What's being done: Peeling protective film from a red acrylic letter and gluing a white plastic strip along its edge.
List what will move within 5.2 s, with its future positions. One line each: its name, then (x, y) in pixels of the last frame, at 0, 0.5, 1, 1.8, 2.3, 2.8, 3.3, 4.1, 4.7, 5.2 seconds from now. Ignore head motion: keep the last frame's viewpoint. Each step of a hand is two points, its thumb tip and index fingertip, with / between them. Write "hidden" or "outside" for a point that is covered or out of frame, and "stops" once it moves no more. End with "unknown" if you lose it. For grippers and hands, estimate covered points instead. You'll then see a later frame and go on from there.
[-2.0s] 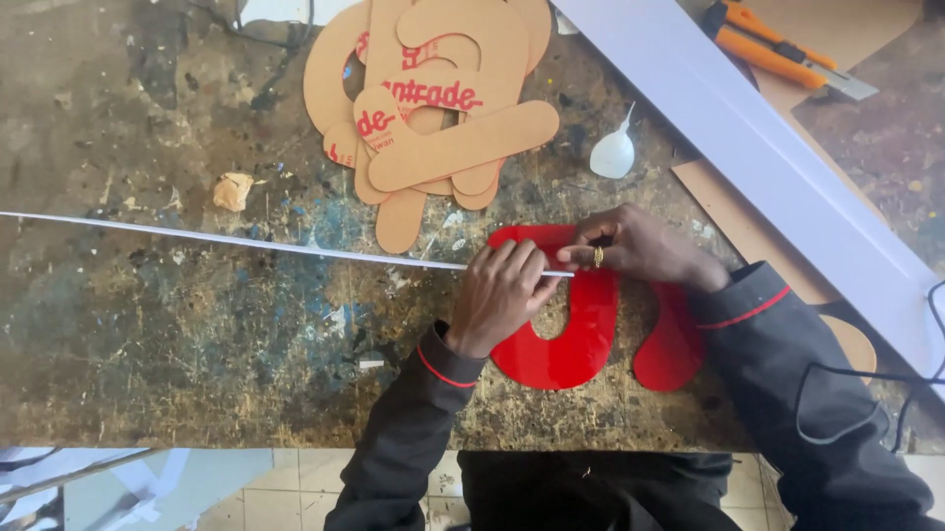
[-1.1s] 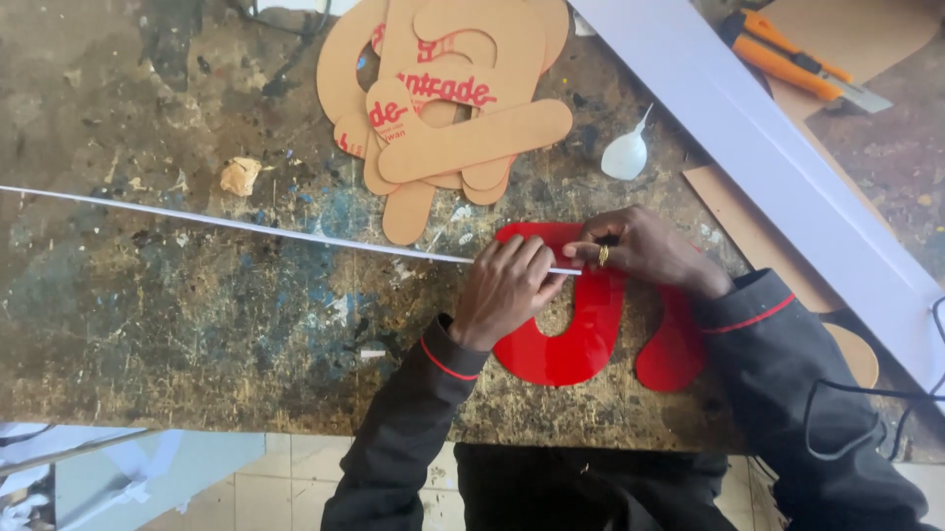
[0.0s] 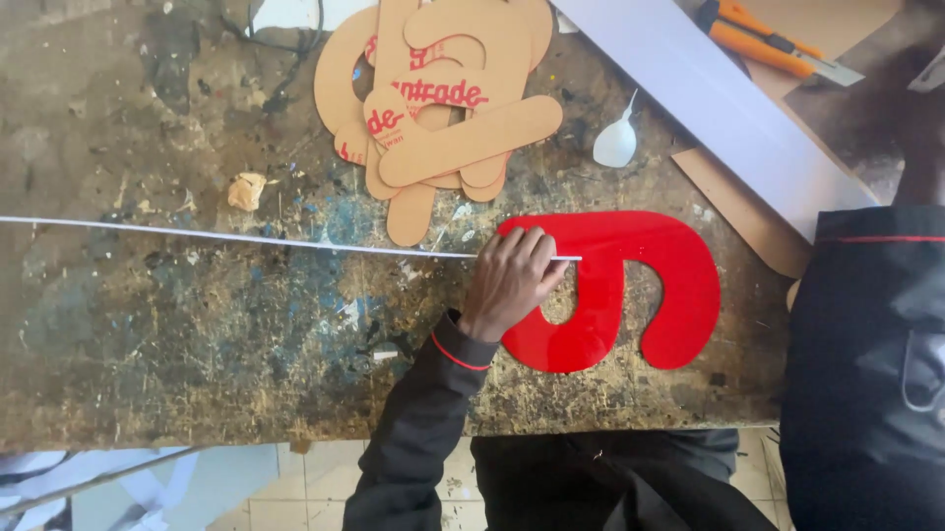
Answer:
long white plastic strip: (291, 242) (282, 243) (303, 231) (374, 226) (371, 228) (368, 233) (351, 231) (315, 241) (291, 247) (282, 245)
spray bottle with long nozzle: hidden (757, 130) (647, 237) (640, 228) (637, 239) (640, 229) (627, 237) (691, 152) (677, 163) (673, 168)
left hand: (562, 255)/(544, 254) (563, 262)/(545, 256) (565, 265)/(547, 260) (562, 276)/(549, 259) (562, 281)/(547, 261) (559, 281)/(545, 261) (560, 275)/(545, 260) (565, 264)/(543, 264) (565, 263)/(544, 256) (559, 271)/(542, 260)

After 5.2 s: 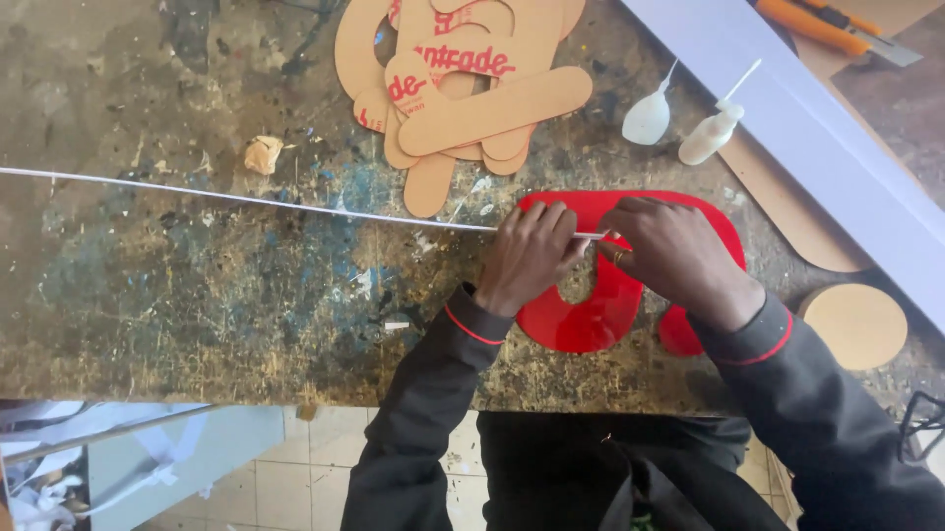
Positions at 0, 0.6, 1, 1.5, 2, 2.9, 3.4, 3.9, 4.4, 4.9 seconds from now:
long white plastic strip: (303, 207) (309, 211) (315, 209) (311, 216) (278, 212) (303, 222) (293, 241) (305, 241) (311, 243) (316, 246)
left hand: (582, 243)/(565, 232) (570, 250)/(577, 229) (555, 243)/(534, 228) (559, 243)/(532, 237) (560, 238)/(535, 226) (562, 244)/(539, 236) (587, 259)/(562, 231) (569, 247)/(553, 228) (568, 241)/(551, 242) (568, 246)/(554, 244)
right hand: (602, 248)/(606, 232) (612, 248)/(613, 246) (618, 247)/(613, 248) (612, 244)/(608, 245) (617, 239)/(623, 245) (603, 246)/(608, 237) (603, 252)/(610, 240) (636, 316)/(600, 211) (627, 338)/(605, 217) (618, 352)/(608, 223)

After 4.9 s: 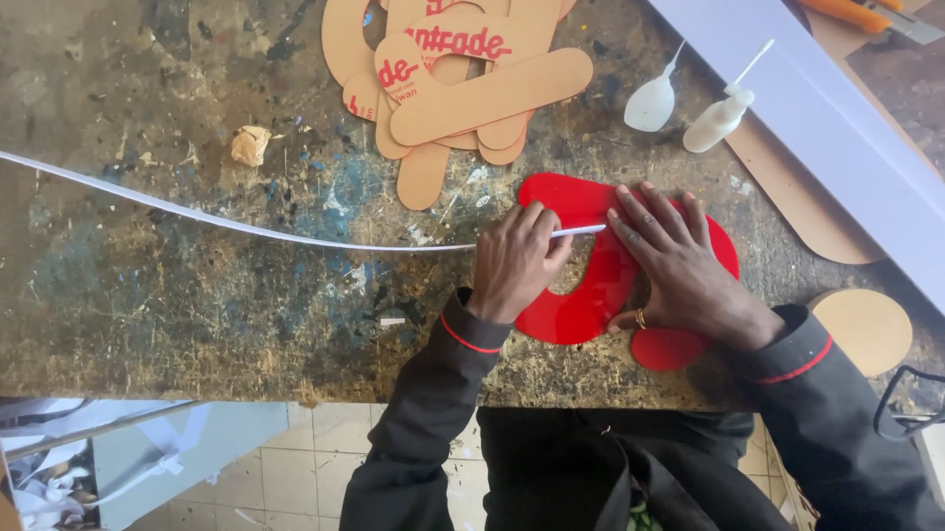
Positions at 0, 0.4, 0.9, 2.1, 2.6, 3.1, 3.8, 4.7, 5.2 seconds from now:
red acrylic letter: (611, 265) (609, 263) (613, 286) stops
long white plastic strip: (303, 239) (308, 202) (313, 209) (322, 206) (354, 195) (411, 184) (405, 187) (403, 192) (374, 195)
small white glue squeeze bottle: (650, 103) (650, 103) (650, 103) (650, 103) (633, 155) (690, 180) (692, 188) (688, 193) (622, 140)
left hand: (564, 237)/(550, 235) (555, 229)/(564, 223) (557, 221)/(568, 225) (561, 216)/(572, 219) (564, 222)/(564, 213) (561, 224)/(568, 214) (559, 228)/(569, 215) (559, 232)/(565, 220) (561, 218)/(560, 220)
right hand: (614, 347)/(606, 214) (606, 327)/(605, 210) (598, 262)/(602, 230) (613, 138)/(685, 68) (617, 157)/(629, 130) (664, 169)/(663, 170) (665, 177)/(663, 177) (662, 176)/(661, 180) (625, 151)/(655, 113)

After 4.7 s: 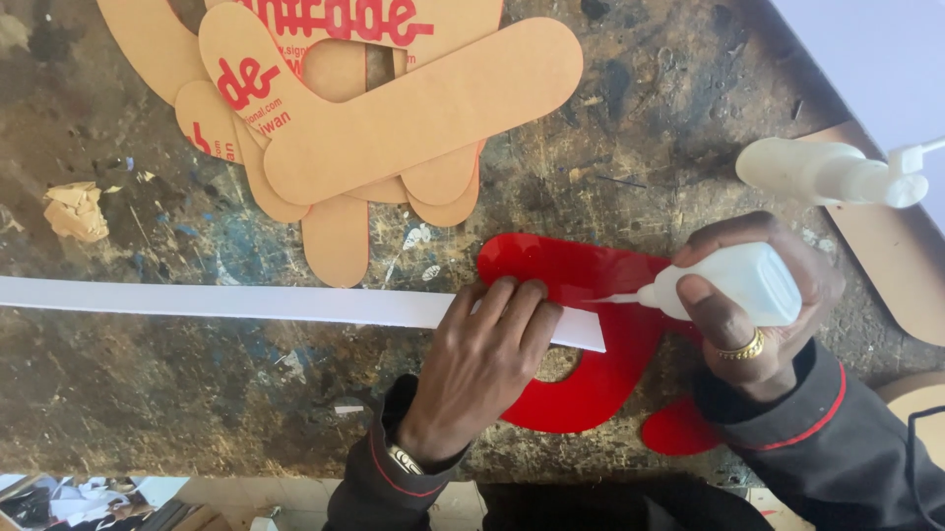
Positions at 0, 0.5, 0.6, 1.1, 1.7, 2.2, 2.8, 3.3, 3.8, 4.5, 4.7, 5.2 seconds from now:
long white plastic strip: (303, 302) (258, 325) (249, 323) (195, 318) (204, 339) (214, 378) (218, 410) (228, 435) (238, 438) (241, 440) (241, 443) (260, 437)
small white glue squeeze bottle: (731, 286) (628, 199) stops
left hand: (538, 310)/(544, 301) (539, 305)/(538, 311) (537, 308)/(548, 301) (531, 289)/(543, 281) (548, 320)/(508, 290) (547, 314)/(510, 309) (545, 317)/(512, 321) (547, 323)/(514, 332) (549, 313)/(511, 320) (548, 318)/(516, 330) (549, 321)/(516, 333) (545, 326)/(522, 333)
right hand: (693, 274)/(689, 263) (633, 224)/(689, 186) (630, 231)/(683, 197) (618, 327)/(598, 300) (618, 328)/(604, 306) (620, 334)/(601, 312) (622, 334)/(602, 313) (627, 328)/(586, 299) (623, 329)/(582, 294) (625, 332)/(584, 300) (627, 335)/(579, 299) (627, 337)/(591, 304)

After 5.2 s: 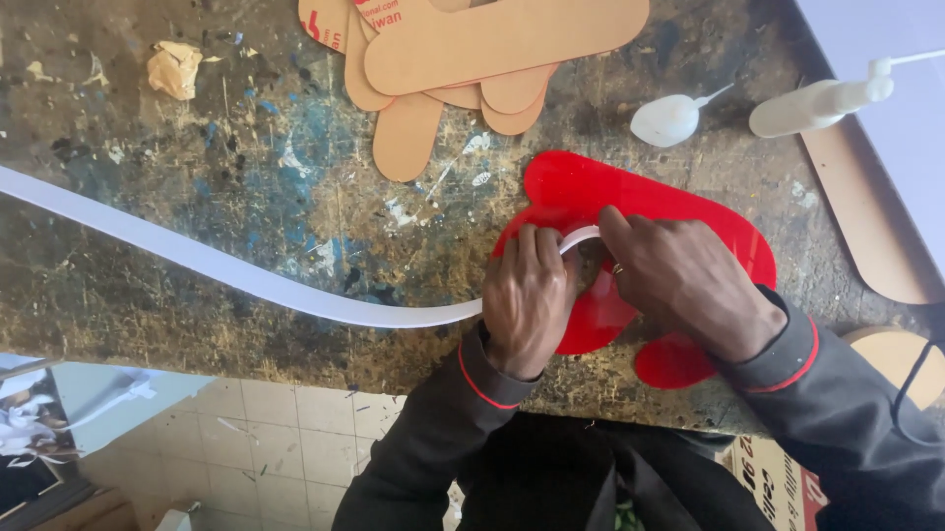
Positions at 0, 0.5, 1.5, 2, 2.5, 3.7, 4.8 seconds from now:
long white plastic strip: (295, 295) (303, 295) (342, 285) (355, 281) (359, 281) (352, 282) (290, 303)
small white glue squeeze bottle: (666, 121) (666, 121) (699, 138) (714, 161) (717, 158) (710, 167) (652, 101)
left hand: (570, 251)/(551, 248) (564, 241)/(552, 254) (569, 238)/(554, 250) (555, 233)/(552, 248) (549, 233)/(550, 245) (558, 233)/(550, 257) (573, 239)/(548, 245)
right hand: (641, 264)/(614, 234) (599, 267)/(659, 248) (687, 147)/(696, 116) (685, 165)/(680, 153) (689, 160)/(682, 150) (680, 158)/(672, 157) (661, 239)/(645, 206)

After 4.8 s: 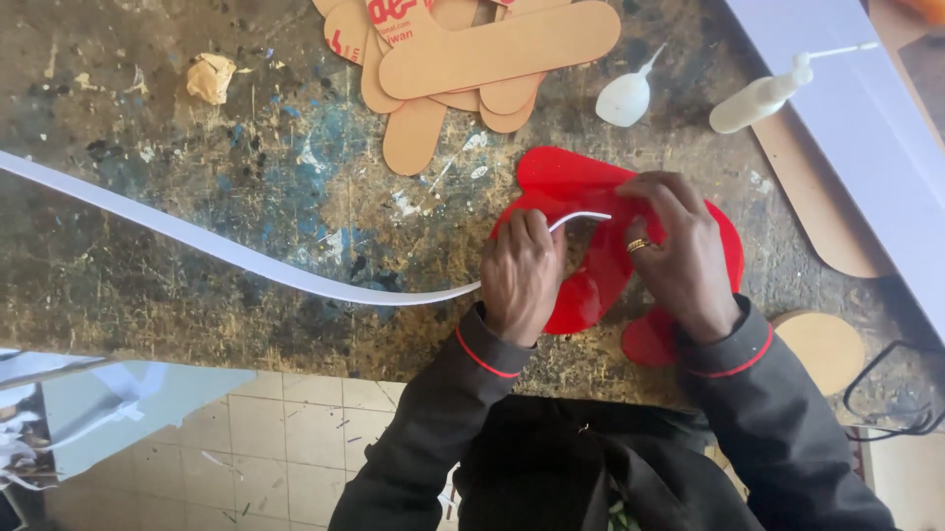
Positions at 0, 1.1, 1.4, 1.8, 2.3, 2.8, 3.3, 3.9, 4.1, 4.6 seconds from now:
red acrylic letter: (608, 263) (608, 263) (608, 263) (613, 261) (583, 270) (565, 279) stops
long white plastic strip: (298, 279) (307, 292) (285, 283) (283, 287) (291, 198) (293, 190) (316, 186) (332, 196) (337, 195) (335, 221)
round tan disc: (820, 351) (859, 235) outside outside outside hidden hidden hidden hidden hidden
left hand: (558, 227)/(536, 230) (557, 216)/(532, 234) (559, 217)/(537, 237) (554, 228)/(533, 228) (563, 212)/(551, 191) (565, 212)/(559, 188) (556, 200)/(559, 189) (542, 218)/(529, 200) (532, 222)/(514, 206) (533, 218)/(518, 214)
right hand: (634, 219)/(618, 190) (865, 257)/(842, 208) (811, 205)/(818, 176) (632, 341)/(677, 247) (568, 391)/(619, 332) (586, 250)/(598, 221) (584, 231)/(607, 236) stops

